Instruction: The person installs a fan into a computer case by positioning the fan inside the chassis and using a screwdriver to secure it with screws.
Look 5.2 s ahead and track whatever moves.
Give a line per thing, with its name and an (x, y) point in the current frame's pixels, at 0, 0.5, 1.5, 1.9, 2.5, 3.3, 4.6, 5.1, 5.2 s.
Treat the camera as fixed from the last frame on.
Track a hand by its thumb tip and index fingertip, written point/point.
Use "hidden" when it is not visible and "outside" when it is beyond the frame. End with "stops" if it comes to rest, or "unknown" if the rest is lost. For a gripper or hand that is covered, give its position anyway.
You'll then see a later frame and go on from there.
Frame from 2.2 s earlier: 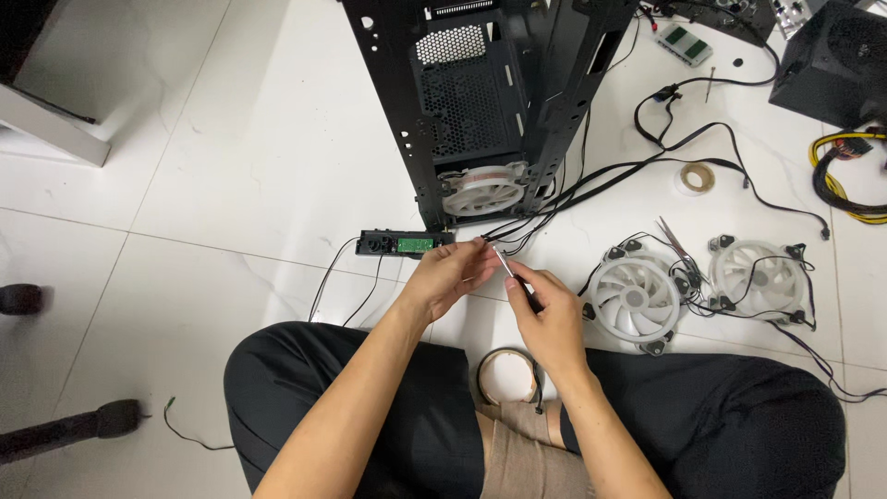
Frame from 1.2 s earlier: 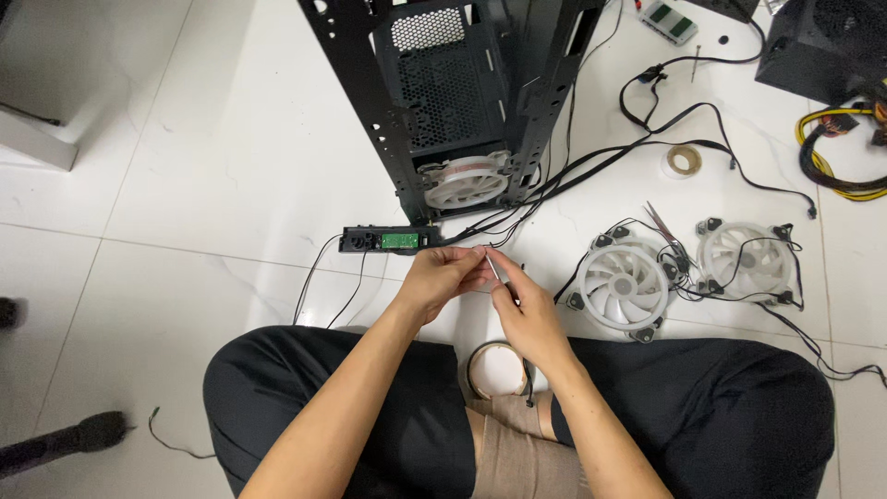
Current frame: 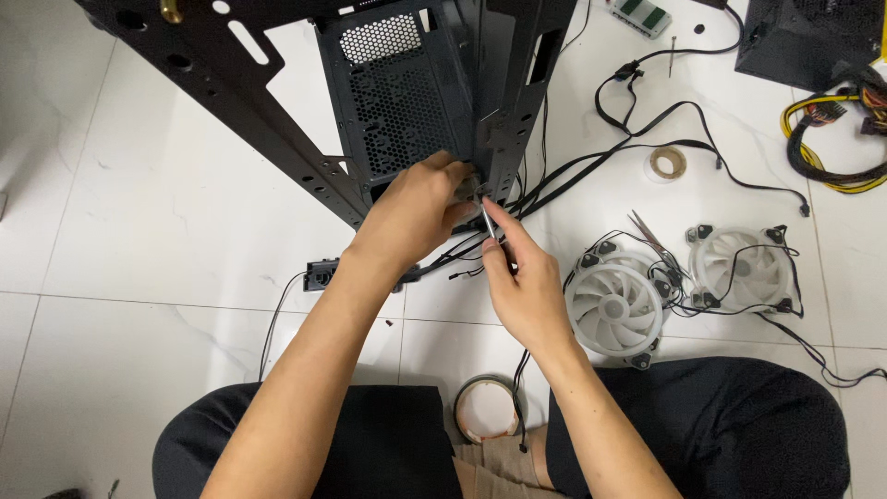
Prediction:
black-handled screwdriver: (496, 241) (500, 251) (499, 245) (501, 253) (502, 249) (500, 245) (555, 286) (498, 292) (497, 297)
small black screw: hidden hidden hidden hidden hidden hidden (498, 298) (491, 313) (490, 316)
left hand: (466, 208)/(467, 180) (469, 205)/(469, 177) (468, 208)/(470, 181) (468, 211)/(468, 184) (470, 206)/(467, 181) (469, 210)/(468, 185) (413, 293)/(419, 288) (444, 351)/(441, 343) (450, 338)/(448, 328)
right hand: (495, 243)/(486, 200) (498, 262)/(511, 250) (496, 245)/(497, 239) (486, 250)/(503, 237) (488, 242)/(502, 230) (490, 250)/(502, 231) (530, 293)/(542, 281) (500, 302)/(503, 302) (489, 314)/(497, 308)

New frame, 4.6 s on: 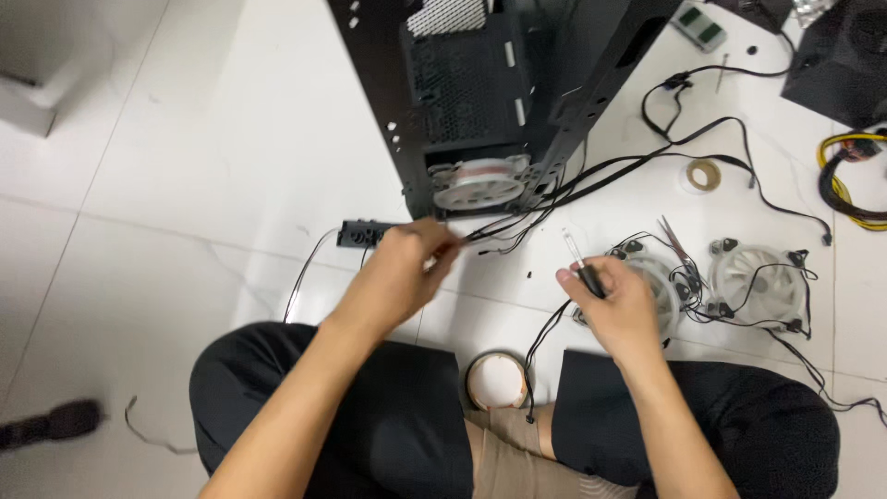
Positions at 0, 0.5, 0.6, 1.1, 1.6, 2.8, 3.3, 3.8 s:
black-handled screwdriver: (586, 270) (524, 272) (523, 276) (550, 293) (543, 289) (540, 294) (542, 299) (546, 314)
small black screw: (528, 274) (519, 288) (518, 291) (509, 304) (502, 292) (493, 264) (494, 273) (498, 297)
left hand: (455, 253)/(461, 249) (467, 319)/(462, 312) (475, 306)/(473, 298) (511, 303)/(512, 307) (498, 294)/(500, 284) (494, 269)/(494, 261) (494, 275)/(495, 272) (500, 301)/(499, 295)
right hand: (561, 274)/(574, 264) (524, 282)/(527, 283) (514, 290)/(522, 286) (509, 311)/(526, 284) (509, 304)/(520, 278) (524, 300)/(533, 276) (529, 310)/(532, 282) (543, 311)/(529, 293)

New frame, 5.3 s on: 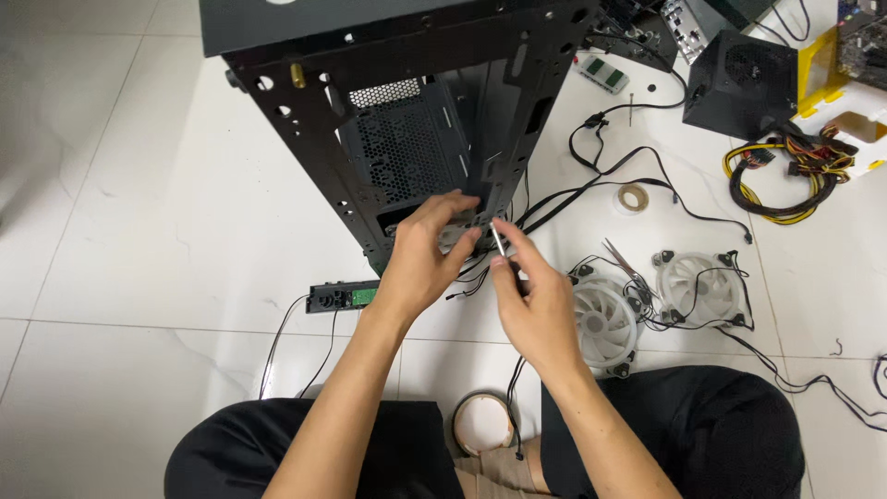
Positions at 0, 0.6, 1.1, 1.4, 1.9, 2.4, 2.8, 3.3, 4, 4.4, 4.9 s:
black-handled screwdriver: (507, 259) (486, 279) stops
left hand: (476, 230)/(479, 200) (453, 250)/(458, 210) (452, 247)/(447, 226) (453, 250)/(444, 226) (464, 254)/(444, 221) (465, 250)/(444, 213) (464, 249)/(440, 221) (472, 249)/(438, 219) stops
right hand: (503, 264)/(496, 224) (481, 283)/(476, 256) (479, 281)/(473, 254) (480, 279)/(475, 252) (478, 290)/(491, 274) (483, 275)/(476, 276) (481, 286)/(486, 274) (483, 274)/(472, 280) (484, 275)/(475, 275) (486, 275)/(473, 276) (475, 275)/(473, 295)

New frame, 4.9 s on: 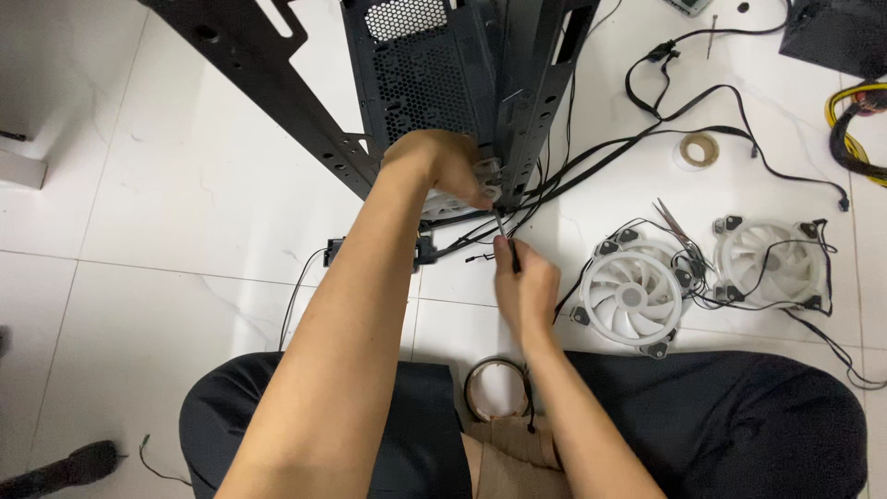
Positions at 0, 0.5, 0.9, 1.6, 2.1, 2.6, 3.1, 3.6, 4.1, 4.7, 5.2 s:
black-handled screwdriver: (509, 243) (509, 243) (508, 246) (417, 309) (415, 301) (450, 309) (452, 311) (458, 314) (457, 303) (434, 272) (438, 265)
small black screw: (403, 299) (403, 299) (403, 299) (403, 299) (403, 299) (412, 281) (423, 259) (433, 272) (440, 261) (428, 232) (427, 235)
left hand: (497, 212)/(462, 174) (501, 220)/(460, 179) (506, 210)/(470, 178) (349, 334)/(353, 329) (358, 298)/(351, 284) (392, 279)/(392, 275) (411, 257)/(419, 255) (429, 259)/(437, 265) (441, 251)/(447, 261) (425, 227)/(434, 227) (432, 234)/(443, 233)
right hand: (499, 237)/(496, 259) (504, 239)/(507, 254) (512, 235)/(492, 245) (410, 316)/(408, 297) (410, 308)/(412, 297) (437, 322)/(443, 310) (448, 326)/(452, 302) (453, 323)/(453, 298) (450, 312)/(449, 288) (427, 278)/(432, 257) (429, 264)/(433, 251)

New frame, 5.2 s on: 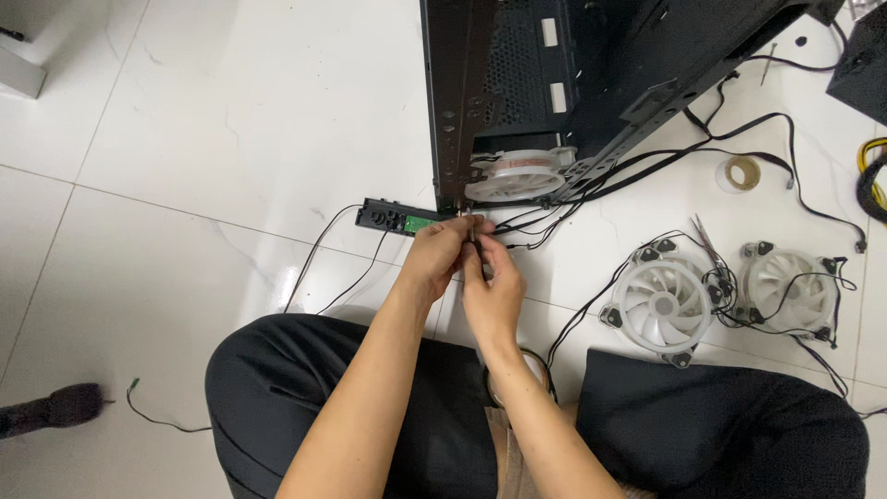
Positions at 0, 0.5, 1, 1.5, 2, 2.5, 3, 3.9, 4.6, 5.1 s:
black-handled screwdriver: (478, 249) (479, 253) (482, 252) (480, 249) (475, 252) (482, 254) (478, 245) (467, 232) (483, 304) (539, 350)
black front I/O panel with green circuit board and cables: (409, 222) (409, 222) (409, 222) (409, 222) (409, 222) (409, 222) (409, 222) (409, 222) (414, 229) (354, 237)
left hand: (473, 217)/(484, 218) (478, 214)/(479, 219) (442, 213)/(432, 137) (462, 200)/(465, 181) (473, 202)/(472, 179) (470, 199)/(476, 175) (469, 203)/(476, 178) (463, 211)/(467, 176) (391, 257)/(401, 207) (315, 258)/(326, 221)
right hand: (470, 248)/(475, 235) (472, 266)/(476, 263) (469, 254)/(484, 249) (477, 246)/(466, 240) (481, 244)/(463, 236) (484, 237)/(464, 235) (467, 246)/(479, 238) (470, 236)/(459, 240) (490, 310)/(490, 284) (533, 333)/(531, 315)

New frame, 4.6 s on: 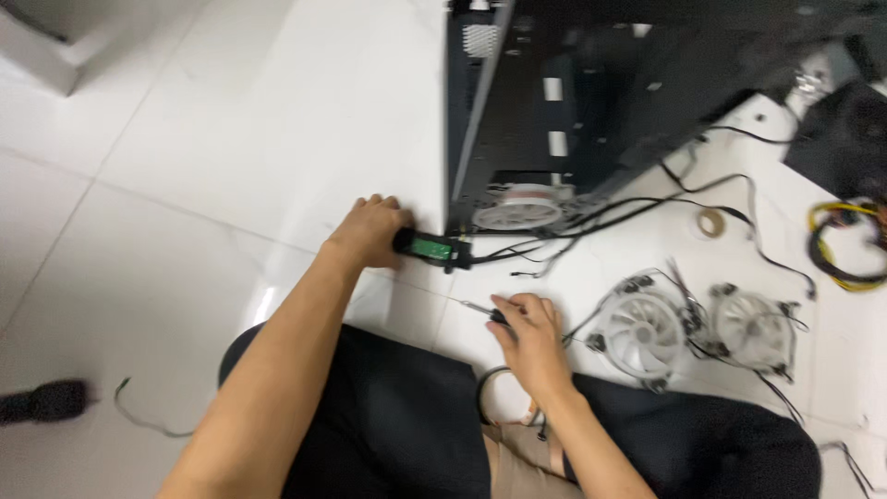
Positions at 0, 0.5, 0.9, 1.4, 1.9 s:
black-handled screwdriver: (493, 313) (546, 356) (604, 375) stops
black front I/O panel with green circuit board and cables: (424, 248) (374, 249) (403, 261) (461, 260) (311, 210)
left hand: (400, 272)/(412, 227) (331, 265)/(346, 232) (325, 270)/(355, 210) (372, 258)/(385, 218) (280, 242)/(248, 201)
right hand: (491, 327)/(492, 303) (532, 350)/(530, 334) (582, 326)/(550, 307) (641, 239)/(610, 232) (825, 289)/(803, 273)

